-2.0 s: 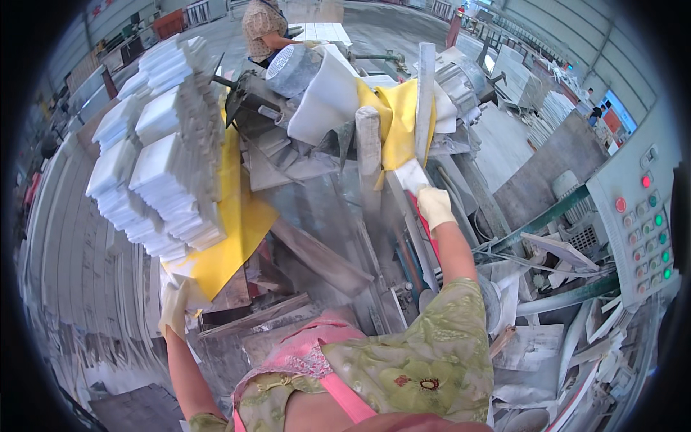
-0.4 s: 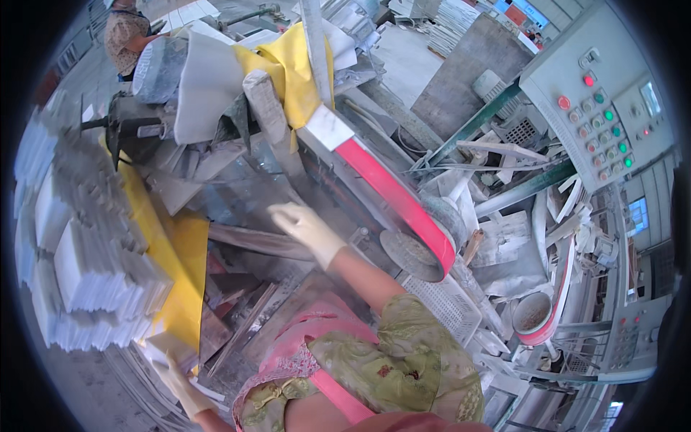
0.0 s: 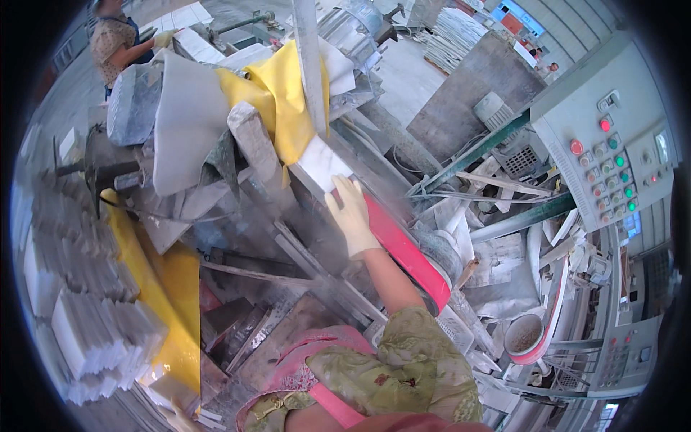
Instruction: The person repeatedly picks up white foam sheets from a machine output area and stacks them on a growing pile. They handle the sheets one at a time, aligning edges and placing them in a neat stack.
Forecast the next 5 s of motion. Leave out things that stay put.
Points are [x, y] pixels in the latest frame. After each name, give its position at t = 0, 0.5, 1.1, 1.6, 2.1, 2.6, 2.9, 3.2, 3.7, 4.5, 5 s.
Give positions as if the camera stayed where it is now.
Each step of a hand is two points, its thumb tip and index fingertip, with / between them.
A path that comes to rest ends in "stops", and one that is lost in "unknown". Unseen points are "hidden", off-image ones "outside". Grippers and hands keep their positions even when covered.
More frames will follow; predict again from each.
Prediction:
few white square tiles: [327, 171] [326, 171] [330, 177] [328, 176] [338, 185] [364, 209] [370, 212] [375, 215] [375, 215] [372, 224] [322, 243]
left hand: [168, 393]/[157, 394] [167, 369]/[154, 372] [166, 364]/[152, 366] [169, 392]/[156, 389] [167, 396]/[159, 395] [162, 390]/[152, 391] [163, 395]/[155, 392] [163, 398]/[156, 393] [159, 391]/[153, 389] [153, 384]/[147, 383] [159, 388]/[156, 389]
right hand: [326, 196]/[335, 177] [310, 185]/[324, 159] [313, 191]/[326, 165] [315, 178]/[326, 157] [315, 192]/[320, 166] [338, 212]/[343, 190] [295, 170]/[304, 151] [295, 173]/[303, 153] [334, 206]/[331, 191] [384, 250]/[375, 223] [329, 266]/[325, 267]

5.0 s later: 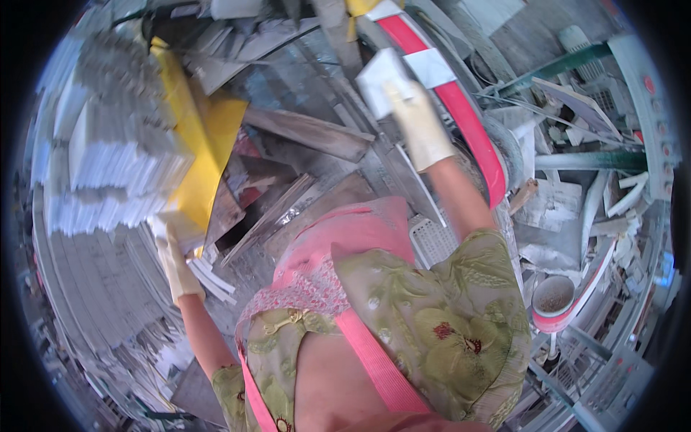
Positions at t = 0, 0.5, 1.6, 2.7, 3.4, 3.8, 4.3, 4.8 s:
small stack of white tiles: [176, 230] [176, 230] [176, 230] [179, 220] [179, 205] [191, 197] [190, 200] [183, 215]
few white square tiles: [384, 83] [174, 221] hidden hidden hidden hidden hidden hidden
white square tile: [431, 68] [431, 68] [433, 78] [163, 233] hidden hidden hidden hidden
left hand: [170, 223]/[168, 230] [165, 220]/[164, 220] [165, 224]/[157, 226] [174, 204]/[183, 226] [194, 211]/[180, 218] [199, 206]/[171, 192] [208, 201]/[176, 221] [215, 201]/[177, 217]
right hand: [387, 88]/[382, 95] [167, 234]/[157, 211] [446, 102]/[439, 71] [178, 208]/[182, 208] [203, 180]/[190, 173] [180, 167]/[180, 177] [182, 169]/[182, 179] [197, 211]/[153, 227]

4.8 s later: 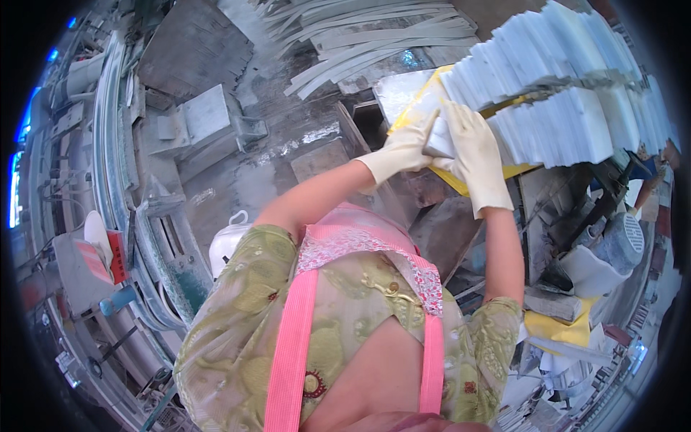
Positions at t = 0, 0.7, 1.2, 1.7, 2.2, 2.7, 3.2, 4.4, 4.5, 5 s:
small stack of white tiles: [443, 135] [443, 145] [396, 11] [397, 42] [348, 86] [380, 71] [393, 73] [451, 7] stops
left hand: [437, 166]/[434, 110] [266, 94]/[268, 93] [265, 23]/[267, 25] [285, 1]/[288, 3] outside [402, 16]/[399, 15] [405, 24]/[405, 24] [417, 10]/[420, 6] [417, 14]/[420, 9] [418, 13]/[422, 14]
right hand: [442, 157]/[451, 101] [439, 168]/[469, 145] [387, 17]/[415, 9] [388, 43]/[415, 46] [341, 78]/[362, 95] [368, 60]/[381, 77] [384, 67]/[395, 78] [449, 7]/[458, 6] stops

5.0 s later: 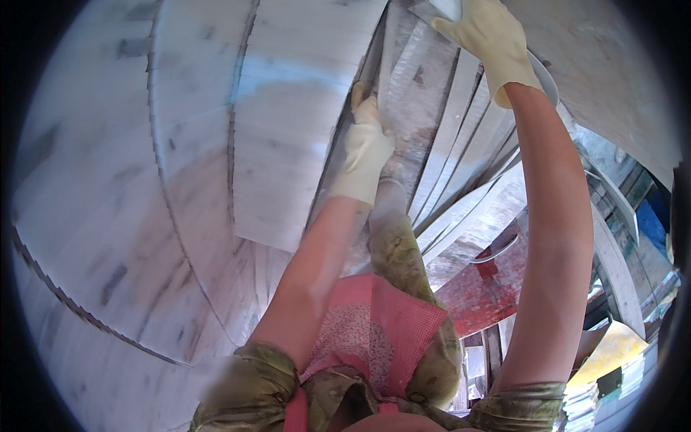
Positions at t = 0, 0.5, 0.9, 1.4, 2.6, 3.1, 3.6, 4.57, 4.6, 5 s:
small stack of white tiles: [438, 11] [421, 7] [413, 6] [421, 7] [425, 1] outside [416, 3] [425, 11] [425, 11] hidden
long thin white strip: [383, 92] [382, 97] [376, 109] [364, 103] [381, 44] [378, 65] [374, 60] [370, 125] [370, 125] [370, 155]
left hand: [380, 127]/[384, 103] [385, 122]/[368, 95] [376, 148]/[353, 110] [366, 136]/[344, 101] [376, 91]/[367, 48] [377, 82]/[365, 61] [375, 70]/[362, 51] [378, 149]/[339, 104] [374, 162]/[334, 120] [344, 219]/[323, 195]
right hand: [440, 19]/outside [431, 13]/outside [419, 9]/outside [425, 12]/outside [430, 5]/outside [440, 9]/outside [433, 8]/outside [477, 81]/[480, 64] [480, 95]/[478, 79] [371, 191]/[380, 159]

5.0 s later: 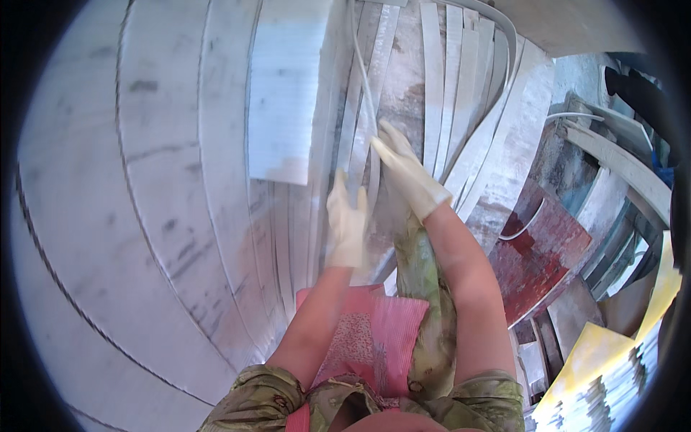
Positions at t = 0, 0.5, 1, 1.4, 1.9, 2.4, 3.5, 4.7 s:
long thin white strip: [373, 121] [327, 182] [339, 184] [345, 182] [347, 180] [344, 186] stops
left hand: [360, 189]/[336, 169] [338, 236]/[335, 220] [338, 233]/[329, 220] [344, 231]/[340, 219] [342, 235]/[339, 220] [347, 234]/[344, 222] [376, 153]/[358, 126] [316, 324]/[315, 313]
right hand: [374, 138]/[382, 122] [320, 177]/[328, 152] [397, 115]/[401, 98] [371, 86]/[368, 63] [365, 39]/[363, 25] [477, 257]/[481, 246] [378, 110]/[367, 89] [429, 369]/[428, 364]

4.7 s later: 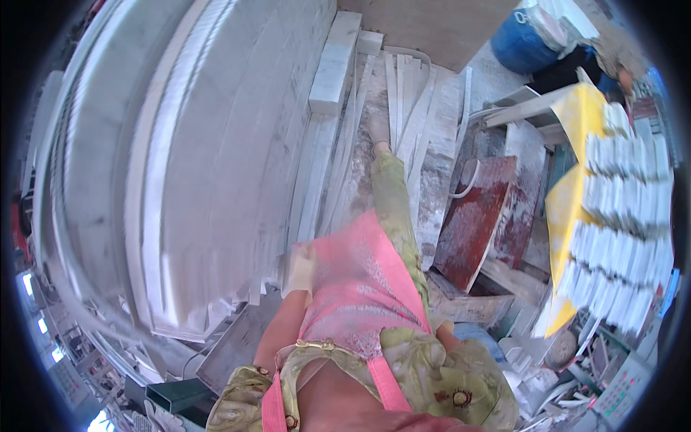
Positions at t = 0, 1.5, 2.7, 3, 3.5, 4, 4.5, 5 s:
few white square tiles: hidden [590, 372] [599, 351] [597, 346] [598, 345] [580, 330] [572, 318] [563, 304]
left hand: [314, 248]/[312, 244] [533, 366]/[535, 364] [578, 333]/[578, 328] [574, 331]/[574, 325] [569, 336]/[568, 327] [573, 311]/[559, 298] [562, 298]/[552, 292] [561, 290]/[550, 282]
right hand: [427, 321]/[425, 322] [499, 360]/[491, 360] [579, 330]/[591, 329] [575, 333]/[589, 328] [592, 329]/[594, 326] [569, 311]/[563, 303] [588, 318]/[591, 308] [581, 320]/[594, 314]

